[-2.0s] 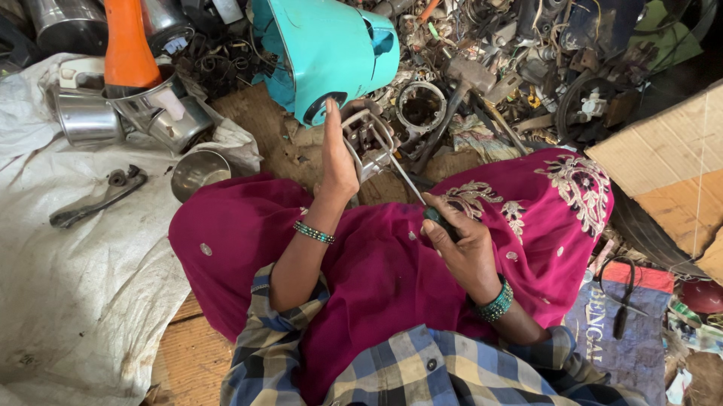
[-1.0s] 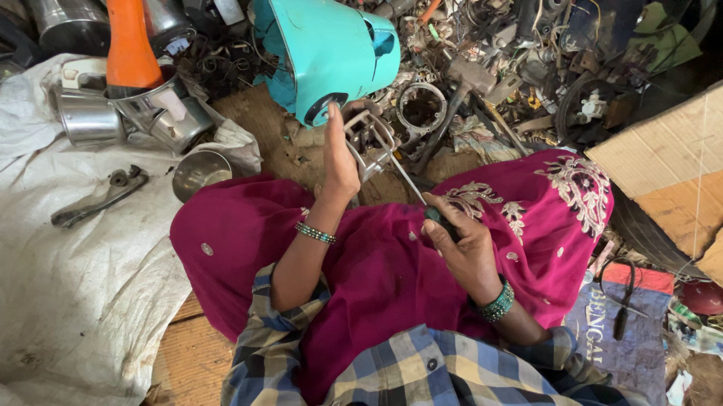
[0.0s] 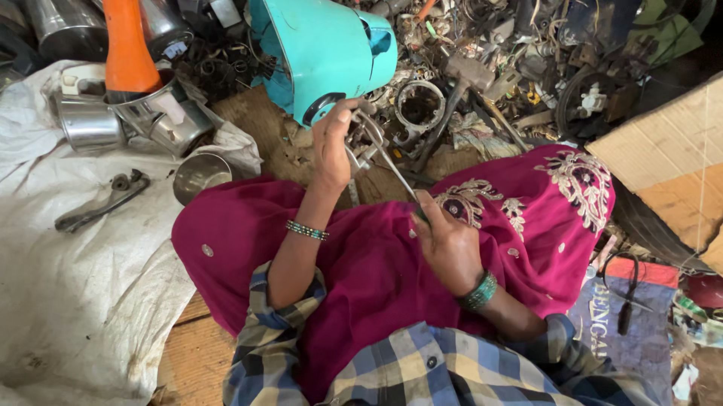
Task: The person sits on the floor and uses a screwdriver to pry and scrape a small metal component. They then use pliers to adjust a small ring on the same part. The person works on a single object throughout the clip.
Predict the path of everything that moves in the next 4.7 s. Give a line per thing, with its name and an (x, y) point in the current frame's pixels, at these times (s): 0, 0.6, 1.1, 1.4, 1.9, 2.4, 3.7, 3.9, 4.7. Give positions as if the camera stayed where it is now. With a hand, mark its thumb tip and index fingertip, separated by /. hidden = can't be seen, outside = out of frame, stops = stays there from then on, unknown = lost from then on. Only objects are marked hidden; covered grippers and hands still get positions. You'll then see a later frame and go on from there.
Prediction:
small metal motor bracket: (364, 138) (374, 147) (374, 145) (374, 144) (370, 138) (358, 130) (357, 137) (366, 137) (381, 157)
green-handled screwdriver: (410, 192) (422, 189) (410, 192) (409, 192) (403, 195) (399, 195) (473, 134) (437, 116) (457, 147)
left hand: (344, 113)/(372, 111) (342, 99)/(386, 110) (341, 99)/(384, 107) (343, 101)/(385, 107) (337, 108)/(371, 101) (319, 100)/(356, 95) (307, 98)/(360, 100) (316, 100)/(365, 98) (339, 120)/(378, 116)
right hand: (415, 218)/(422, 190) (436, 226)/(435, 202) (432, 227)/(426, 203) (433, 226)/(425, 202) (430, 225)/(415, 214) (418, 220)/(406, 201) (448, 162)/(463, 159) (402, 165)/(418, 139) (428, 172)/(429, 164)

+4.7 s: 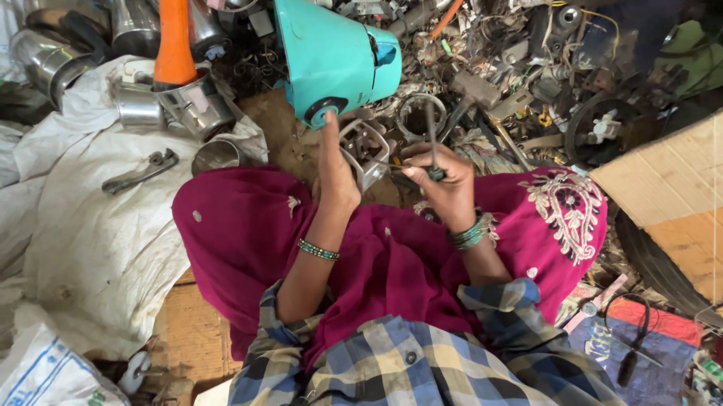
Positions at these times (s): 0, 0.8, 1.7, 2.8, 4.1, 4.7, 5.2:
small metal motor bracket: (365, 152) (380, 164) (405, 141) (399, 152) (395, 147) (369, 136) (317, 133)
green-handled screwdriver: (433, 147) (457, 133) (424, 137) (414, 140) (415, 147) (402, 156) (371, 169)
left hand: (326, 116)/(364, 116) (334, 127)/(373, 139) (429, 170)/(393, 107) (401, 149)/(401, 132) (398, 148)/(376, 127) (372, 152)/(356, 128) (325, 140)/(310, 129)
right hand: (404, 167)/(407, 160) (431, 142)/(428, 128) (433, 149)/(415, 163) (423, 157)/(406, 144) (411, 151)/(402, 161) (397, 165)/(393, 152) (385, 192)/(379, 166)

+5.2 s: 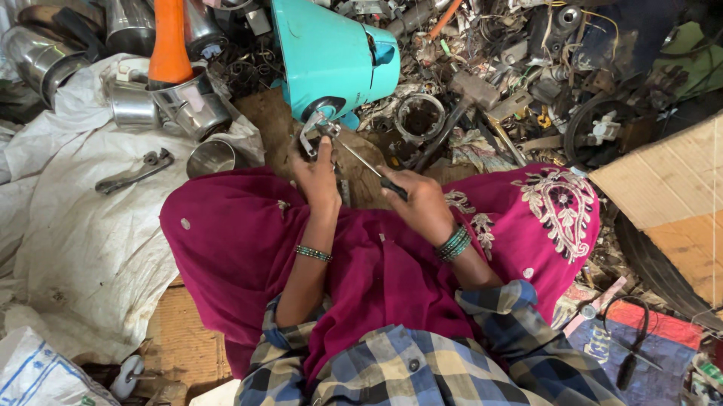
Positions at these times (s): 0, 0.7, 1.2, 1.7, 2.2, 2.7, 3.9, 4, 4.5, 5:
small metal motor bracket: (319, 133) (332, 134) (348, 139) (334, 144) (387, 155) (397, 152) (404, 161) (402, 166) (392, 160) (318, 137)
green-handled screwdriver: (372, 169) (386, 161) (406, 162) (431, 137) (447, 125) (436, 128) (429, 144) (426, 146) (425, 147) (467, 135)
left hand: (326, 140)/(311, 129) (330, 137)/(314, 122) (347, 141)/(333, 123) (322, 139)/(319, 128) (372, 150)/(376, 136) (390, 156)/(381, 133) (421, 196)/(402, 135) (418, 191)/(405, 137) (402, 184)/(383, 135) (299, 127)/(314, 114)
right hand: (384, 193)/(380, 166) (395, 184)/(393, 157) (422, 187)/(413, 161) (452, 160)/(443, 146) (423, 158)/(430, 150) (410, 160)/(419, 149) (417, 157)/(413, 156) (414, 161)/(411, 165) (412, 169)/(406, 160) (452, 138)/(453, 133)

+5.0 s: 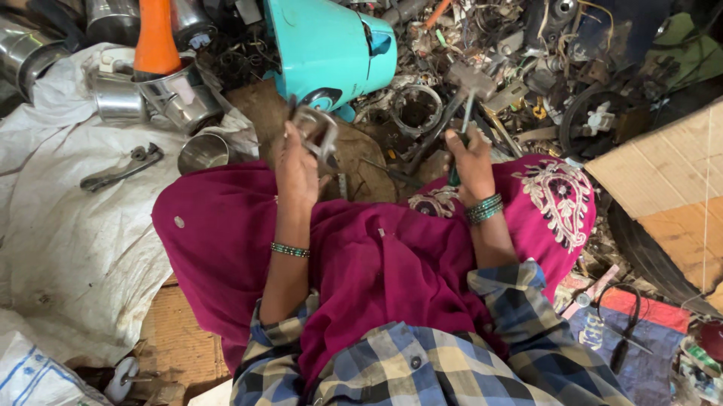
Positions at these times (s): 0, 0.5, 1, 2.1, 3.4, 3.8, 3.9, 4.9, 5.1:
small metal motor bracket: (314, 132) (345, 117) (340, 136) (347, 136) (348, 136) (349, 136) (347, 136) (388, 149) (378, 147)
green-handled screwdriver: (464, 130) (427, 139) (378, 172) (380, 181) (397, 176) (395, 176) (403, 175) (437, 132) (411, 151)
left hand: (295, 122)/(309, 108) (342, 100)/(351, 96) (325, 106)/(332, 110) (327, 116)/(333, 114) (333, 119)/(338, 125) (334, 120)/(338, 118) (331, 120)/(337, 117) (391, 153)/(388, 128) (381, 144)/(381, 126)
right hand: (449, 133)/(449, 128) (429, 157)/(430, 139) (390, 195)/(387, 174) (391, 203)/(385, 181) (404, 197)/(416, 188) (398, 197)/(413, 184) (399, 199)/(405, 203) (405, 152)/(403, 150) (385, 166)/(388, 159)

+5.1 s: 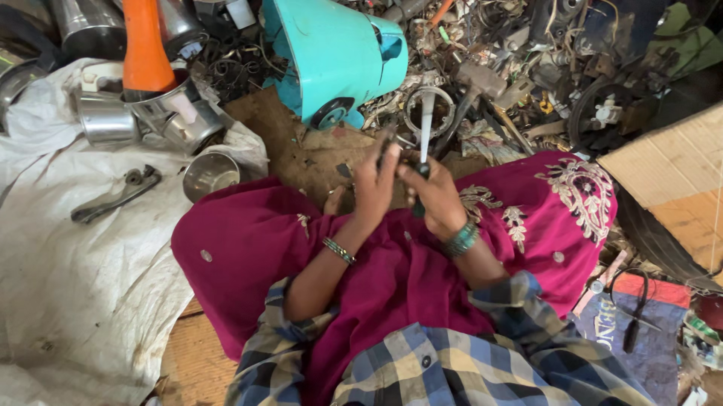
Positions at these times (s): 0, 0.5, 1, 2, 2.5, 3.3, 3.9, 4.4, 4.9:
small metal motor bracket: (390, 150) (360, 149) (362, 150) (362, 150) (362, 149) (376, 151) (377, 150) (376, 143) (374, 141)
green-handled screwdriver: (424, 152) (413, 185) (409, 189) (409, 190) (411, 184) (407, 200) stops
left hand: (394, 147)/(391, 127) (347, 117)/(354, 119) (347, 119)/(356, 117) (361, 124)/(366, 118) (356, 123)/(365, 119) (349, 121)/(360, 131) (352, 120)/(376, 114) (348, 121)/(372, 106) (354, 127)/(369, 104)
right hand: (399, 170)/(399, 162) (431, 214)/(428, 193) (427, 217)/(426, 195) (420, 218)/(423, 197) (425, 210)/(426, 186) (428, 223)/(414, 208) stops

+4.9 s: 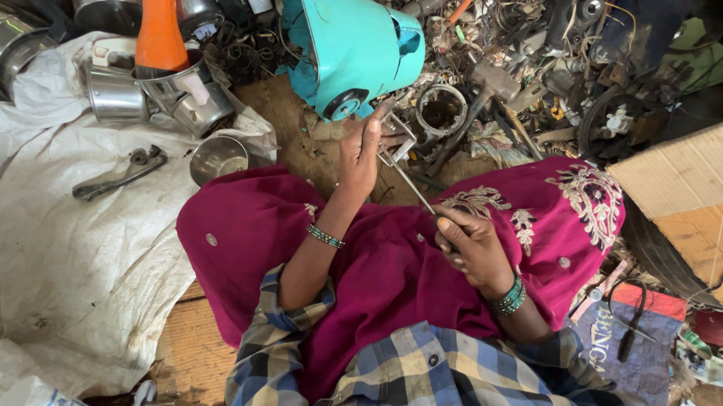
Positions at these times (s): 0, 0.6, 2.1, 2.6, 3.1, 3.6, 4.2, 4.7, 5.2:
green-handled screwdriver: (424, 201) (432, 195) (429, 204) (426, 208) (434, 202) (440, 195) (439, 198) (433, 199) (439, 187)
right hand: (444, 224)/(431, 209) (444, 219)/(446, 197) (452, 225)/(437, 214) (451, 226)/(431, 221) (447, 230)/(452, 208) (458, 215)/(446, 203) (460, 217)/(446, 205) (453, 223)/(439, 212) (449, 211)/(456, 191)

